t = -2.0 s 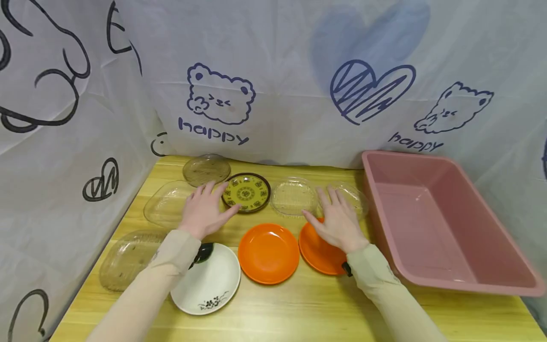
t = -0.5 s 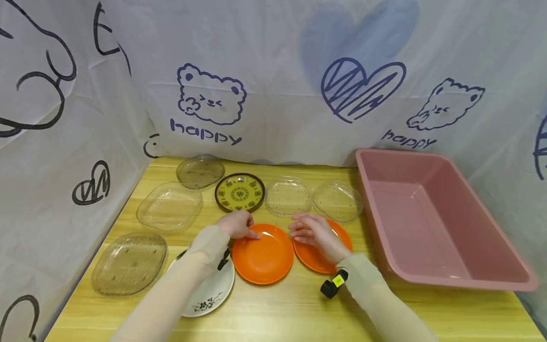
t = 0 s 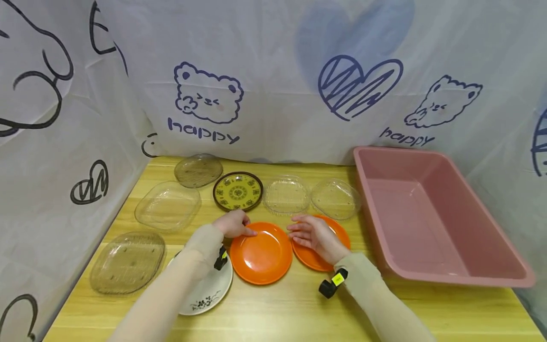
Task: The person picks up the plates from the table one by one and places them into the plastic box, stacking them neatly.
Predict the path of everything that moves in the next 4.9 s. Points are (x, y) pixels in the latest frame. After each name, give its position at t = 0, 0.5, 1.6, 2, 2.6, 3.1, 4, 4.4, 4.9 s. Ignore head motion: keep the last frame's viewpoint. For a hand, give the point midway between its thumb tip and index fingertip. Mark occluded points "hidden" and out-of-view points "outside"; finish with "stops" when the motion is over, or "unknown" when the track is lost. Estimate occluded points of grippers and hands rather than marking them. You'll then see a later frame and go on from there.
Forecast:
orange plate: (261, 253) (260, 247) (275, 222) (284, 215) (290, 211) (296, 211) (305, 213) (309, 210) (317, 201)
left hand: (251, 229) (252, 226) (260, 205) (265, 199) (270, 199) (273, 199) (276, 196) (274, 190) (277, 186)
right hand: (292, 216) (295, 216) (307, 210) (308, 207) (307, 204) (310, 205) (318, 208) (323, 206) (332, 198)

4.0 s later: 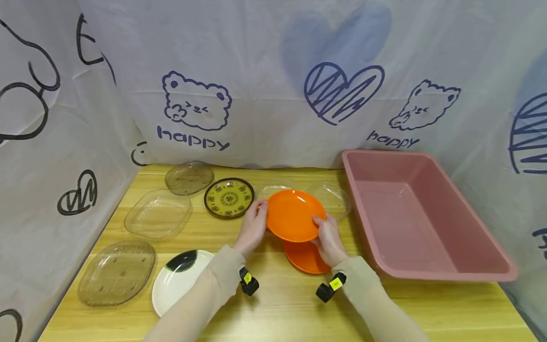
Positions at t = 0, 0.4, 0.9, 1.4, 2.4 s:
orange plate: (295, 216) (299, 213) (306, 204) (321, 191) (371, 177)
left hand: (267, 200) (265, 194) (268, 190) (284, 192) (323, 194)
right hand: (308, 210) (313, 208) (321, 201) (337, 188) (381, 175)

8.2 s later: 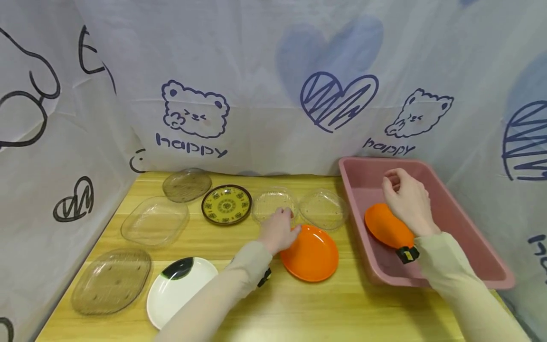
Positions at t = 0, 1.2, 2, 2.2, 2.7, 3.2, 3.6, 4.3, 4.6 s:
orange plate: (309, 253) (308, 253) (286, 252) (282, 252) (282, 252) (276, 252) (275, 252) (274, 239) (275, 234)
left hand: (294, 219) (285, 239) (265, 237) (262, 236) (265, 236) (262, 233) (262, 233) (258, 224) (258, 219)
right hand: (378, 177) (323, 200) (301, 210) (302, 211) (306, 217) stops

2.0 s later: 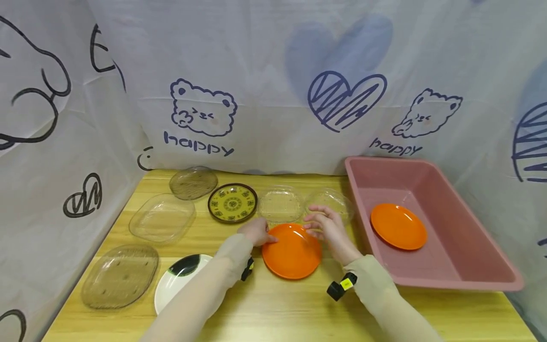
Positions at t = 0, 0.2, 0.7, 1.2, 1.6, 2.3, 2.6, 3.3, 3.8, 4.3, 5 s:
orange plate: (291, 251) (288, 251) (288, 251) (282, 251) (281, 251) (280, 238) (281, 233) (286, 221) (294, 219) stops
left hand: (271, 236) (268, 234) (270, 235) (268, 232) (268, 232) (264, 223) (264, 217) (267, 209) (273, 208) stops

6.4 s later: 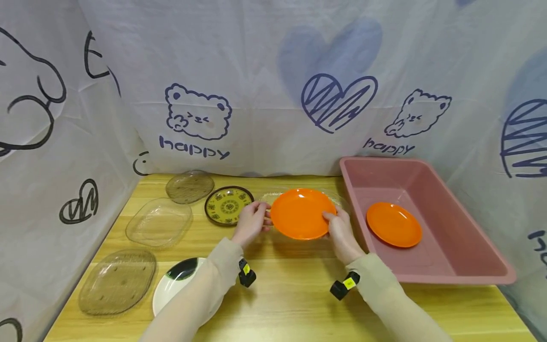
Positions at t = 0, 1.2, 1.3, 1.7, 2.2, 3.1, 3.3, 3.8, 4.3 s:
orange plate: (303, 214) (355, 187) (361, 187) (377, 187) (392, 187) (400, 197) (399, 202) (399, 209) (398, 213)
left hand: (268, 204) (309, 197) (313, 198) (333, 209) (359, 222) (371, 238) stops
right hand: (319, 204) (369, 183) (373, 181) (391, 181) (401, 182) (409, 192) (408, 196) (408, 204) (406, 209)

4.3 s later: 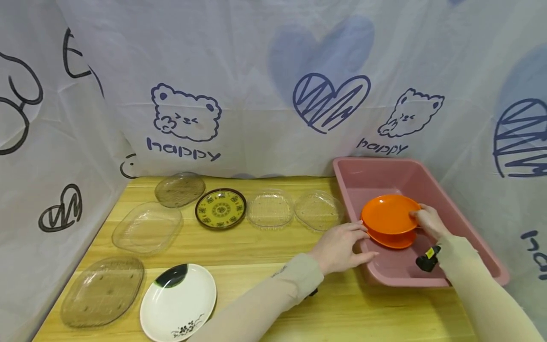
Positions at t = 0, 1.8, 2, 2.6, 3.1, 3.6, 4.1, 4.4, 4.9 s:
orange plate: (392, 214) (388, 224) stops
left hand: (365, 241) (366, 241) (366, 241) (366, 241) (366, 241) (366, 241) (361, 237) (337, 225) (289, 217)
right hand: (400, 210) (406, 223) (405, 226) (400, 225) (399, 223) (402, 224) (407, 216) (398, 202) (362, 181)

